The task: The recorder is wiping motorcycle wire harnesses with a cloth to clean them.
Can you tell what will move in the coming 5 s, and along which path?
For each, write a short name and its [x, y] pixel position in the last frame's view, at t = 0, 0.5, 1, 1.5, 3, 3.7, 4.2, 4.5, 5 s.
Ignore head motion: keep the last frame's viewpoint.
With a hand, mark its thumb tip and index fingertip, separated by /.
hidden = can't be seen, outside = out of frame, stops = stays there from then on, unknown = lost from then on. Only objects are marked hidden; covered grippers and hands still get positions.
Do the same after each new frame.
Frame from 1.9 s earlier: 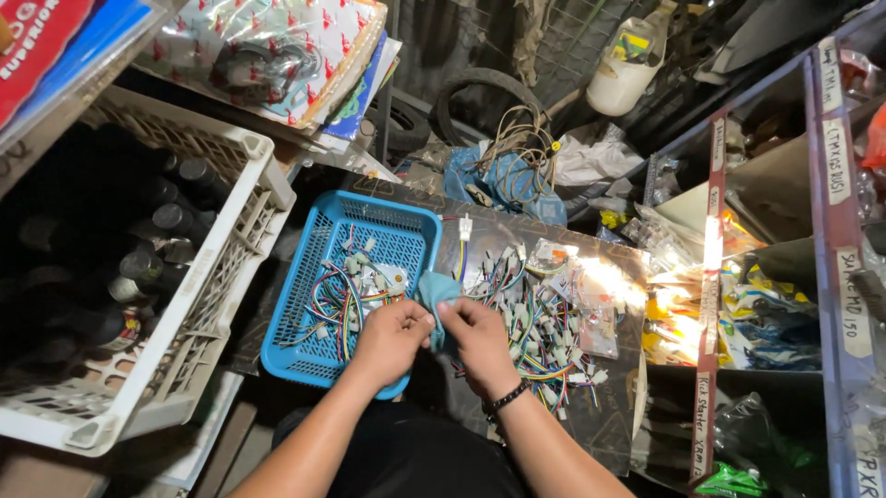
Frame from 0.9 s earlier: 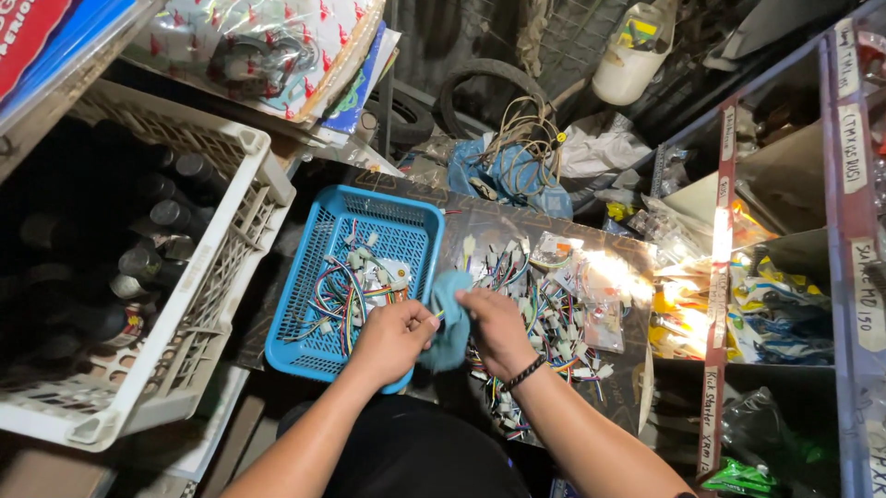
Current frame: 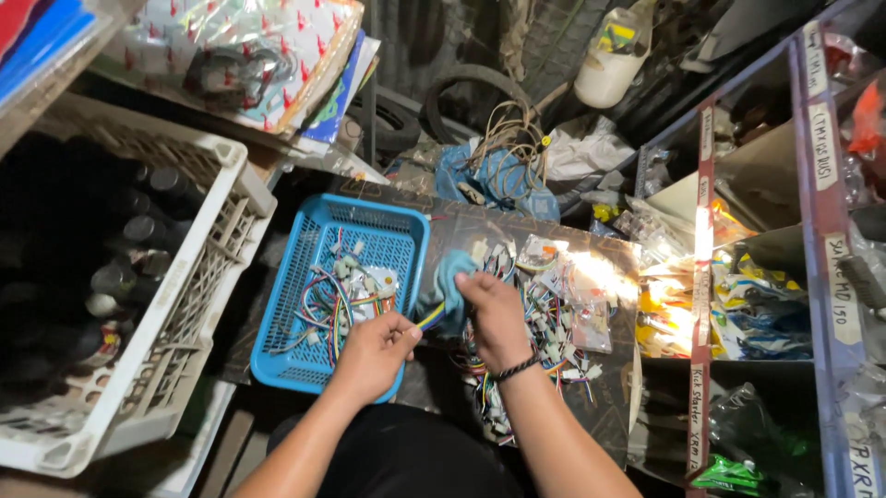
light blue cloth: [451, 284] [428, 297] [441, 312] [439, 296] [424, 312] [420, 347] [452, 299] [445, 301] [454, 305]
yellow, blue and black wire harness: [431, 317] [431, 305] [428, 316] [422, 322] [404, 333] [403, 278] [416, 300] [426, 308] [429, 316]
left hand: [414, 335]/[418, 340] [418, 334]/[423, 338] [413, 330]/[418, 333] [409, 337]/[408, 344] [404, 346]/[405, 352] [409, 285]/[417, 290] [415, 309]/[422, 317] [425, 323]/[431, 325] [429, 329]/[435, 330]
right hand: [461, 275]/[461, 288] [438, 301]/[437, 311] [455, 297]/[448, 303] [450, 296]/[450, 307] [428, 316]/[433, 336] [426, 319]/[429, 337] [480, 289]/[468, 301] [446, 294]/[439, 303] [453, 297]/[447, 300]

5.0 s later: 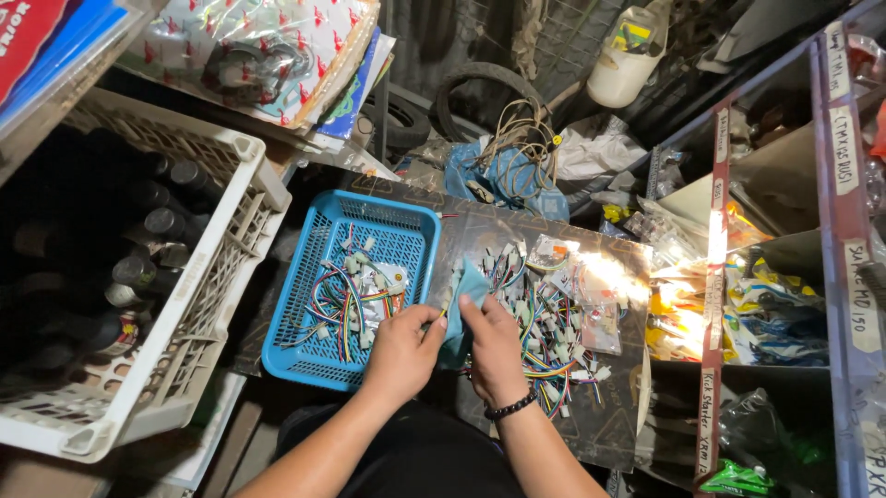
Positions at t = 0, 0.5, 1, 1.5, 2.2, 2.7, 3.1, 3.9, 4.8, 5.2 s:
yellow, blue and black wire harness: [440, 313] [431, 315] [427, 316] [426, 326] [437, 327] [435, 325] [432, 325] [420, 315] [427, 326] [429, 324]
left hand: [440, 325]/[446, 327] [431, 325]/[435, 309] [438, 323]/[442, 307] [437, 324]/[440, 316] [449, 328]/[450, 322] [444, 327]/[444, 323] [443, 327]/[443, 321] [434, 312]/[434, 301] [442, 323]/[441, 322] [444, 323]/[445, 322]
right hand: [465, 294]/[459, 297] [462, 301]/[467, 297] [463, 296]/[460, 300] [457, 296]/[452, 307] [464, 321]/[461, 318] [464, 317]/[460, 320] [462, 315]/[461, 319] [473, 291]/[472, 299] [451, 311]/[455, 309] [456, 312]/[466, 320]

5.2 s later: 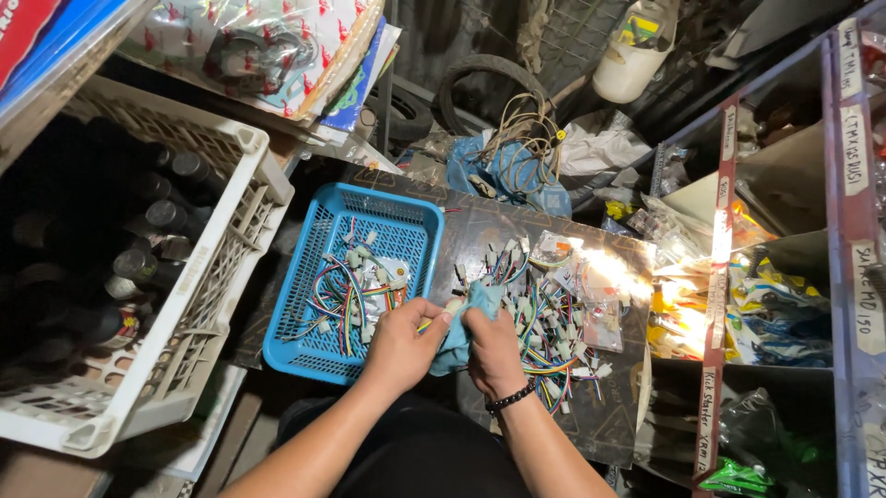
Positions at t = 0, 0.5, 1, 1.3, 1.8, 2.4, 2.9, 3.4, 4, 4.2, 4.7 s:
light blue cloth: [469, 318] [473, 315] [469, 314] [470, 309] [457, 314] [456, 317] [462, 312] [459, 307] [460, 321] [465, 312] [498, 311]
yellow, blue and black wire harness: [431, 322] [433, 322] [426, 306] [421, 312] [406, 394] [403, 398] hidden hidden hidden hidden [403, 308]
left hand: [446, 322]/[447, 321] [447, 323]/[447, 322] [422, 303]/[437, 308] [414, 294]/[437, 318] [428, 307]/[444, 327] [439, 318]/[450, 343] [439, 317]/[447, 342] [431, 307]/[438, 335] [436, 311]/[437, 335] [437, 308]/[444, 323] [432, 294]/[435, 304]
right hand: [459, 311]/[468, 319] [469, 311]/[476, 322] [475, 292]/[474, 300] [477, 290]/[468, 296] [455, 303]/[449, 309] [470, 299]/[454, 309] [469, 301]/[457, 290] [449, 301]/[440, 302] [463, 293]/[460, 289] [456, 303]/[464, 282] [507, 294]/[505, 287]

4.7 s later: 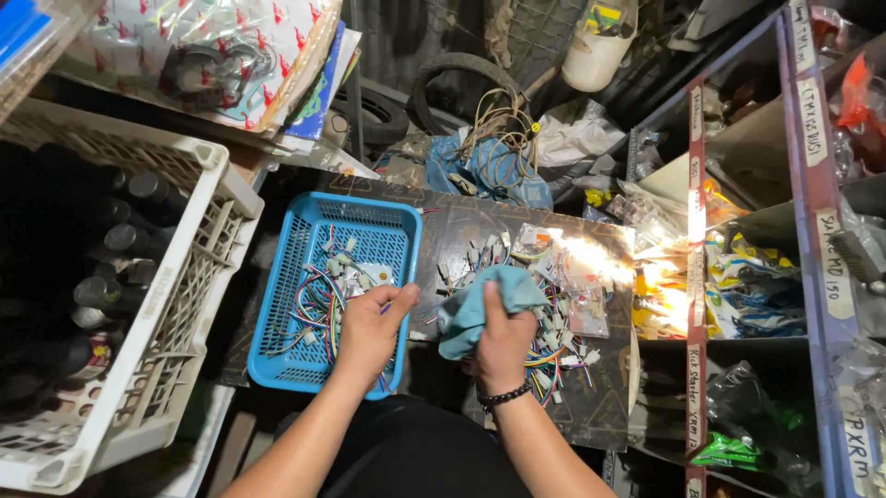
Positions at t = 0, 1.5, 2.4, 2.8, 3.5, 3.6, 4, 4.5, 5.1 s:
light blue cloth: [482, 304] [446, 304] [448, 321] [448, 317] [428, 310] [420, 314] [386, 309] [351, 314] [305, 277]
yellow, blue and black wire harness: [388, 310] [414, 319] [420, 343] [419, 342] [394, 390] [389, 390] [367, 391] [347, 398] [343, 360]
left hand: [415, 294]/[420, 304] [429, 316]/[440, 297] [429, 316]/[440, 307] [430, 313]/[439, 303] [415, 315]/[424, 305] [406, 314]/[413, 307] [369, 311]/[376, 304] [331, 321]/[338, 310] [290, 302]/[297, 287]
right hand: [488, 286]/[487, 281] [447, 275]/[436, 296] [446, 305]/[440, 304] [446, 294]/[437, 295] [425, 293]/[419, 296] [414, 296]/[407, 294] [377, 292]/[370, 292] [335, 291]/[330, 305] [291, 277]/[293, 281]

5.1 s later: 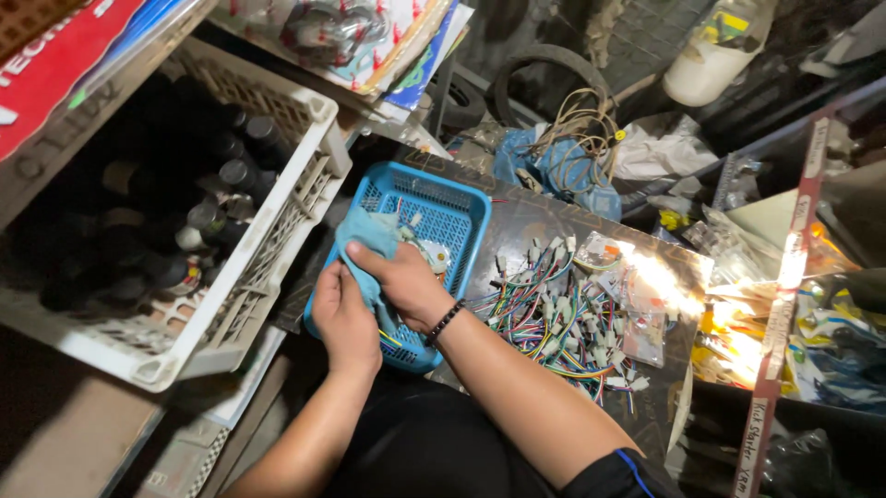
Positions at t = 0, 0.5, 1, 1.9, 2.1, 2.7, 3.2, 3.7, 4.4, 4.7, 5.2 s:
light blue cloth: [365, 249] [400, 250] [448, 263] [452, 255] [472, 258] [450, 268] [443, 272] [450, 267] [567, 327] [591, 366] [598, 344]
yellow, blue and black wire harness: [386, 336] [408, 341] [427, 355] [414, 345] [433, 266] [429, 270] [427, 273] [406, 256] stops
left hand: [347, 270]/[356, 257] [380, 272]/[389, 259] [429, 278]/[439, 276] [420, 274]/[428, 270] [419, 277]/[429, 280] [426, 279]/[437, 277] [427, 283]/[430, 280] [429, 299]/[419, 279] [526, 328]/[527, 314] [560, 357]/[559, 344] [579, 337]/[577, 325]
right hand: [353, 247]/[353, 250] [389, 253]/[389, 247] [434, 260]/[437, 252] [453, 238]/[432, 251] [476, 235]/[464, 239] [440, 257]/[443, 256] [432, 260]/[436, 271] [433, 259]/[443, 284] [553, 308]/[559, 319] [586, 348]/[587, 353] [597, 328]/[595, 333]

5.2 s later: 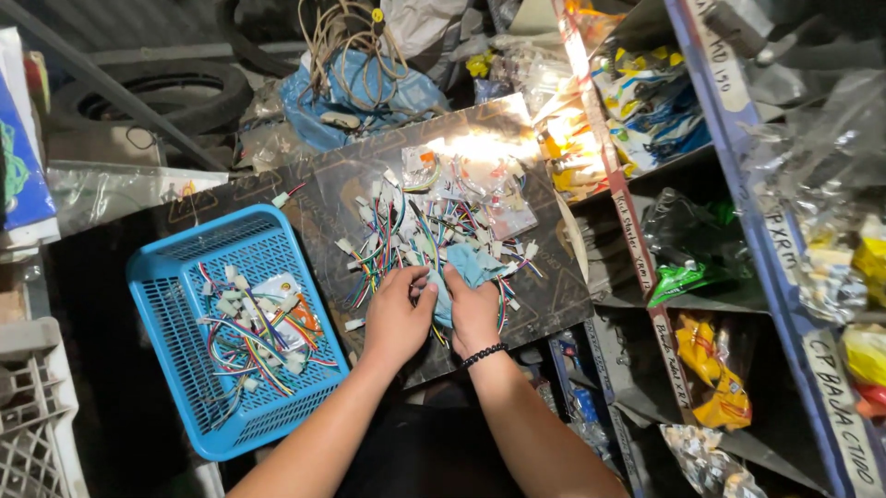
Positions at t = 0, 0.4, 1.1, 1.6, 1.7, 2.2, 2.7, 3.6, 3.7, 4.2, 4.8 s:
light blue cloth: [460, 274] [456, 254] [451, 246] [449, 246] [449, 242] [443, 251] [436, 271] [458, 259] [459, 254] [456, 262] [426, 293]
multicolored wire harness: hidden hidden hidden hidden hidden [413, 226] [399, 243] [422, 246] [422, 245] [432, 234] [401, 254]
left hand: [434, 289]/[428, 276] [435, 253]/[426, 245] [431, 245]/[426, 242] [431, 245]/[422, 239] [430, 245]/[422, 239] [418, 232]/[421, 242] [379, 227]/[394, 235] [406, 257]/[431, 233] [403, 257]/[431, 234] [386, 275]/[408, 251] [401, 268]/[396, 258]
right hand: [447, 262]/[452, 264] [438, 247]/[440, 267] [424, 245]/[434, 274] [425, 243]/[433, 269] [423, 237]/[433, 263] [421, 252]/[427, 266] [413, 281]/[425, 288] [446, 240]/[453, 268] [448, 238]/[454, 279] [452, 241]/[451, 285] [412, 297]/[410, 301]

